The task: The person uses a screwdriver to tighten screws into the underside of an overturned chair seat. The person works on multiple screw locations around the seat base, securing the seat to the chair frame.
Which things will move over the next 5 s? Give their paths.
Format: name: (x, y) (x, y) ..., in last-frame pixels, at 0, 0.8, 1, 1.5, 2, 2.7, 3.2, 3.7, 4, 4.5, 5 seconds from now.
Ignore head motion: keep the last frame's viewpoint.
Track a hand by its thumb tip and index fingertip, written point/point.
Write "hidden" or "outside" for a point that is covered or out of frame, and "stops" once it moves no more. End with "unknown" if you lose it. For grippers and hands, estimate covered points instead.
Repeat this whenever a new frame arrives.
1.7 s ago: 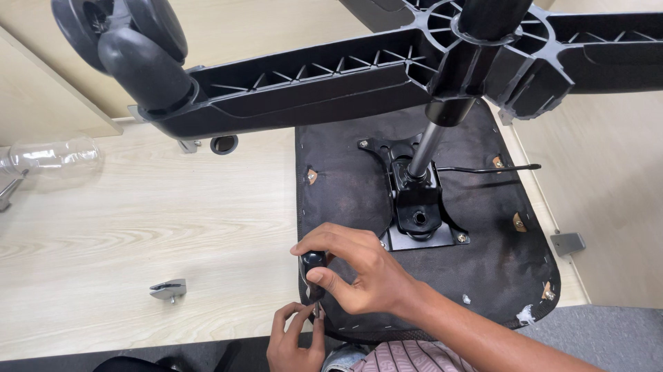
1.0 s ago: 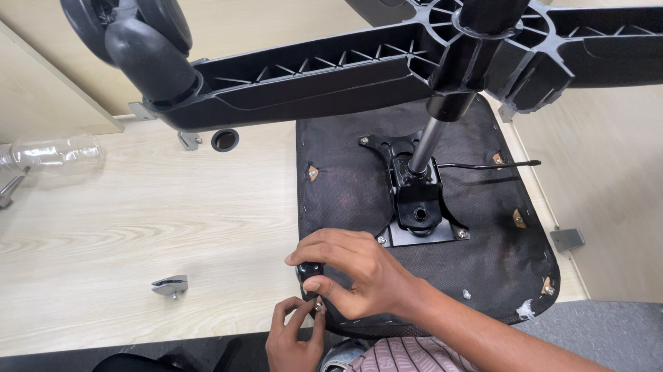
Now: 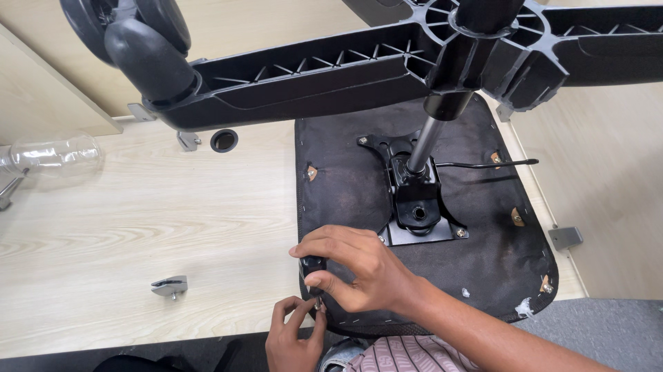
black-handled screwdriver: (314, 271) (311, 287) (301, 299) (299, 294) (300, 296) (306, 281) (298, 276) (300, 279) (301, 278) (302, 288) (308, 274)
left hand: (322, 311)/(314, 300) (321, 312)/(311, 300) (322, 315)/(311, 298) (328, 313)/(307, 290) (327, 316)/(314, 297) (328, 318)/(307, 295) (324, 311)/(310, 292) (308, 306)/(302, 284) (319, 245)/(295, 218) (317, 238)/(302, 222) (317, 237)/(302, 219)
right hand: (305, 280)/(301, 256) (294, 314)/(295, 274) (295, 304)/(286, 286) (291, 320)/(278, 307) (295, 331)/(285, 310) (297, 310)/(289, 290) (305, 297)/(285, 285) (307, 295)/(286, 279) (295, 305)/(284, 291) (303, 292)/(285, 279) (300, 303)/(289, 285)

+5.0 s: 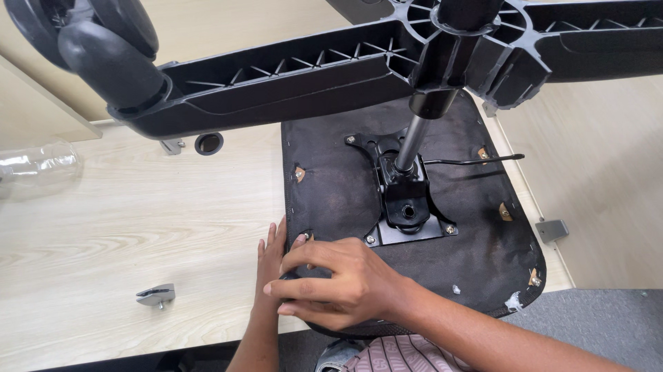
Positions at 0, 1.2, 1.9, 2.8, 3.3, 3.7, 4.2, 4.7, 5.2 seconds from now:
black-handled screwdriver: (293, 279) (289, 286) (284, 283) (285, 297) (284, 297) (281, 300) (277, 298) stops
left hand: (306, 238)/(290, 220) (302, 238)/(286, 222) (305, 242)/(287, 221) (304, 243)/(288, 225) (302, 241)/(287, 220) (303, 245)/(294, 225) (309, 255)/(306, 230) (307, 253)/(305, 234) (301, 238)/(285, 221)
right hand: (286, 309)/(274, 292) (282, 321)/(272, 299) (276, 316)/(265, 298) (276, 331)/(267, 310) (280, 326)/(261, 313) (276, 327)/(260, 315) (283, 325)/(256, 313) (276, 319)/(254, 311) (267, 326)/(249, 315)

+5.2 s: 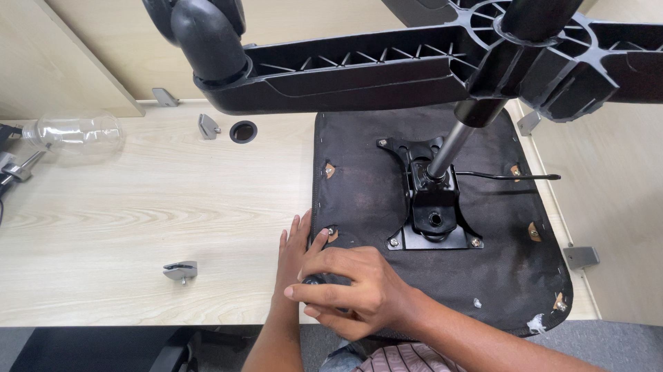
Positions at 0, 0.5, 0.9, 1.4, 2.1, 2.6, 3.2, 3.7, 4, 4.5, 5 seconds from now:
black-handled screwdriver: (315, 281) (319, 276) (321, 267) (327, 260) (325, 257) (320, 265) (323, 268) (319, 272) (323, 273) (319, 264) (319, 273)
left hand: (329, 231)/(313, 212) (329, 231)/(314, 211) (329, 231)/(312, 209) (331, 242)/(332, 231) (330, 237)/(334, 232) (344, 255)/(333, 228) (338, 249)/(332, 232) (336, 250)/(330, 230) (337, 245)/(332, 232) (344, 251)/(332, 231) (336, 244)/(333, 233)
right hand: (307, 305)/(291, 292) (310, 302)/(297, 288) (321, 291)/(303, 278) (324, 279)/(306, 262) (331, 271)/(311, 261) (310, 290)/(300, 273) (304, 297)/(302, 274) (315, 302)/(303, 279) (306, 295)/(304, 268) (322, 295)/(304, 272) (320, 283)/(304, 266)

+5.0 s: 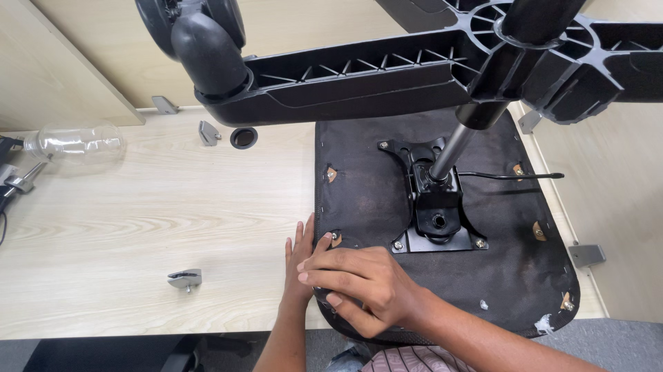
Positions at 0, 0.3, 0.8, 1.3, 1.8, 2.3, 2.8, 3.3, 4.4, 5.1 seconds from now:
right hand: (324, 293)/(309, 276) (332, 301)/(309, 282) (326, 294)/(306, 278) (316, 303)/(305, 283) (312, 306)/(305, 285) (330, 308)/(307, 290) (328, 294)/(308, 284) (321, 293)/(306, 273) (317, 291)/(301, 279) (324, 301)/(308, 282)

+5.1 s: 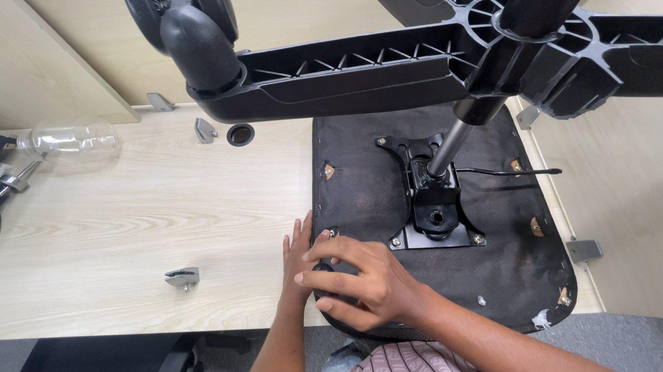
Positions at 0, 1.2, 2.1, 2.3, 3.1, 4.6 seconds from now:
left hand: (334, 240)/(336, 235) (329, 243)/(333, 233) (331, 236)/(323, 215) (328, 234)/(311, 212) (329, 234)/(314, 213) (326, 235)/(308, 213)
right hand: (321, 298)/(305, 280) (321, 287)/(309, 266) (304, 284)/(304, 256) (323, 276)/(308, 257) (304, 281)/(303, 255) (305, 281)/(310, 255)

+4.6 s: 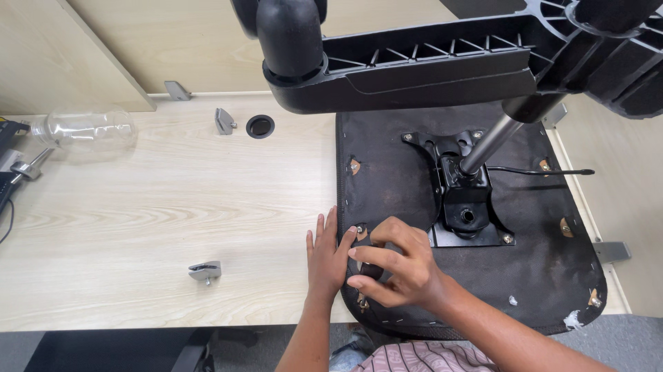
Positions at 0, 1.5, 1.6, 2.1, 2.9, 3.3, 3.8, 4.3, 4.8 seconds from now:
black-handled screwdriver: (370, 266) (362, 277) (359, 273) (356, 270) (363, 267) (363, 274) (363, 266) stops
right hand: (350, 277)/(355, 251) (370, 289)/(354, 261) (364, 282)/(352, 256) (350, 279)/(340, 259) (334, 286)/(338, 260) (338, 282)/(342, 259) (335, 288)/(337, 263) (332, 298)/(337, 268) (334, 288)/(345, 263)

